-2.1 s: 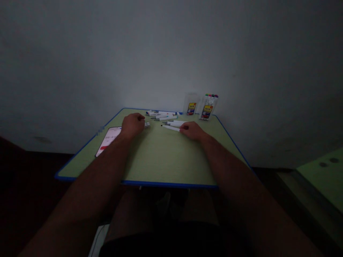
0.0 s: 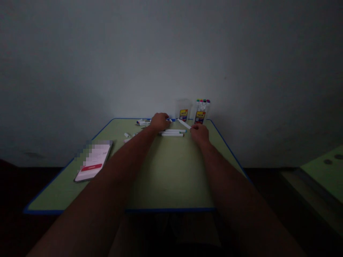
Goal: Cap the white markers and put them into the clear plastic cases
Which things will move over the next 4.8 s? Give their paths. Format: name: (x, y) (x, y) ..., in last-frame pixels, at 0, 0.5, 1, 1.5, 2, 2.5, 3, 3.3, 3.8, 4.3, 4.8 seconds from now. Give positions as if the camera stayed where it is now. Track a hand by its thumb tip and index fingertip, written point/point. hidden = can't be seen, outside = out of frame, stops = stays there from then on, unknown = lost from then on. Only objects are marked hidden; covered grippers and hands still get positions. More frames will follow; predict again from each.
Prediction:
white marker with purple ends: (185, 125) (186, 125) (180, 120) (174, 125) (172, 127) (172, 129) (172, 129) (175, 129) (172, 129) (172, 127) (172, 131)
white cap with purple end: hidden hidden (157, 124) (148, 133) stops
left hand: (169, 122)/(168, 118) (172, 123)/(172, 118) (160, 127)/(158, 122) (151, 137)/(149, 131) stops
right hand: (192, 130)/(190, 129) (192, 129)/(190, 129) (188, 126)/(186, 125) (180, 130)/(180, 129) (178, 132)/(178, 131) (177, 133)/(177, 132) (176, 131)/(177, 131) (174, 129)/(176, 128) stops

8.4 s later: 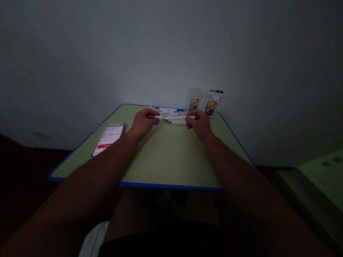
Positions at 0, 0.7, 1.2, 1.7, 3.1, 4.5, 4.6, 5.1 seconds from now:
white marker with purple ends: (180, 118) (178, 118) (178, 119) (174, 121) (171, 121) (174, 123) stops
left hand: (160, 120)/(158, 115) (162, 121)/(160, 117) (162, 122)/(161, 117) (167, 123)/(165, 117) (161, 126)/(161, 122) (165, 125)/(163, 124) stops
right hand: (185, 118)/(188, 116) (183, 118)/(186, 117) (183, 119)/(185, 117) (181, 124)/(181, 123) (174, 123)/(177, 119) (180, 124)/(184, 122) stops

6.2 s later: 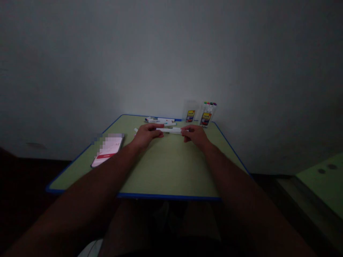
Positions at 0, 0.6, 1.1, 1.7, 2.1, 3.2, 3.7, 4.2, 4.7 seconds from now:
left hand: (162, 132)/(163, 126) (159, 127)/(163, 126) (162, 135)/(163, 138) (162, 135)/(164, 137) (161, 133)/(164, 136) (162, 133)/(162, 135) (160, 133)/(160, 136) (163, 133)/(162, 128) (168, 134)/(166, 128)

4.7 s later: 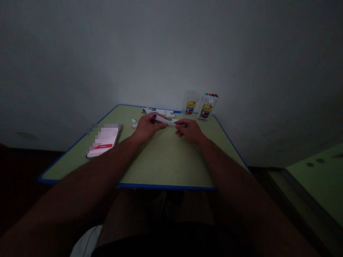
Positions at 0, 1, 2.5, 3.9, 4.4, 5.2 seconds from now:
white marker with purple ends: (167, 121) (166, 124) (211, 95) (212, 97) hidden hidden
left hand: (167, 125)/(165, 119) (164, 127)/(165, 123) (164, 133)/(165, 127) (165, 135)/(166, 131) stops
right hand: (174, 126)/(173, 124) (173, 127)/(174, 121) (229, 88)/(232, 88) (217, 89)/(217, 87) (208, 97)/(209, 96) unknown

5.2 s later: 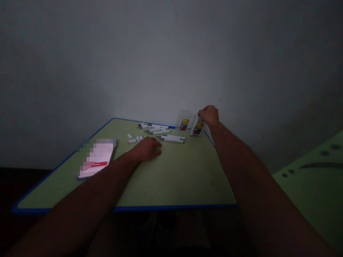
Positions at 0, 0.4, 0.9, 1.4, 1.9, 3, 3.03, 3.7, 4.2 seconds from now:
left hand: (161, 151)/(161, 147) (161, 151)/(161, 146) (160, 150)/(159, 146) (160, 150)/(161, 149) (160, 150)/(161, 149) (137, 136)/(141, 131) (137, 137)/(141, 132) (142, 142)/(146, 137) (144, 143)/(147, 139)

